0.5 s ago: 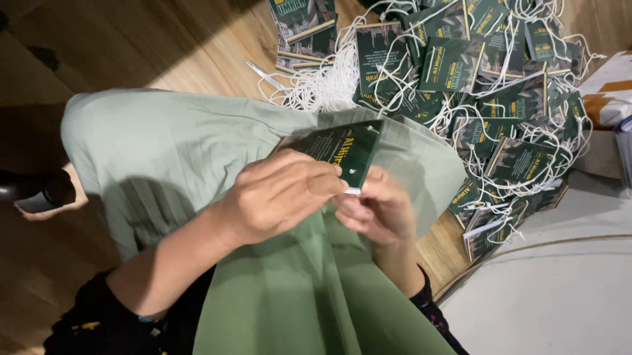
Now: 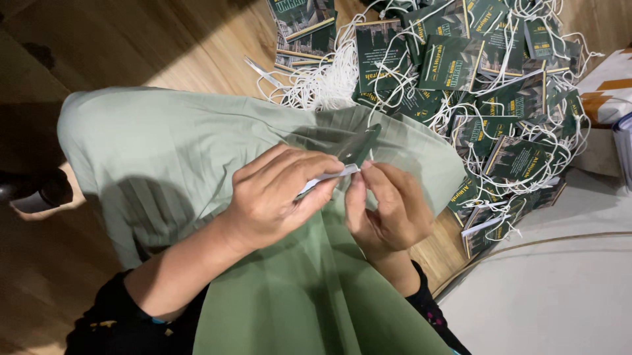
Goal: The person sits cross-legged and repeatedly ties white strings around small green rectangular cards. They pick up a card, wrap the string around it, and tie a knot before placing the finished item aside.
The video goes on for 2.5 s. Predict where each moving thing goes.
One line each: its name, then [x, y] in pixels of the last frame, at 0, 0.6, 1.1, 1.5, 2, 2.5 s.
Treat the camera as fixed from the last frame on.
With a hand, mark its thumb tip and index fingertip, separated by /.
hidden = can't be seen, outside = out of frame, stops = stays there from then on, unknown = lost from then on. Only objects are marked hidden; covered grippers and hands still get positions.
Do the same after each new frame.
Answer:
green card booklet: [338, 158] [341, 156] [330, 145] [304, 143] [249, 136] [264, 163]
white string: [371, 153] [357, 123] [345, 117] [331, 124] [312, 134] [297, 136]
left hand: [336, 173]/[339, 167] [339, 175]/[345, 171] [324, 171]/[329, 165] [321, 174]/[328, 175] [300, 176]/[307, 178] [243, 122]/[261, 107]
right hand: [358, 167]/[362, 165] [364, 169]/[367, 172] [346, 168]/[358, 162] [347, 176]/[348, 173] [314, 179]/[320, 177] [307, 107]/[305, 119]

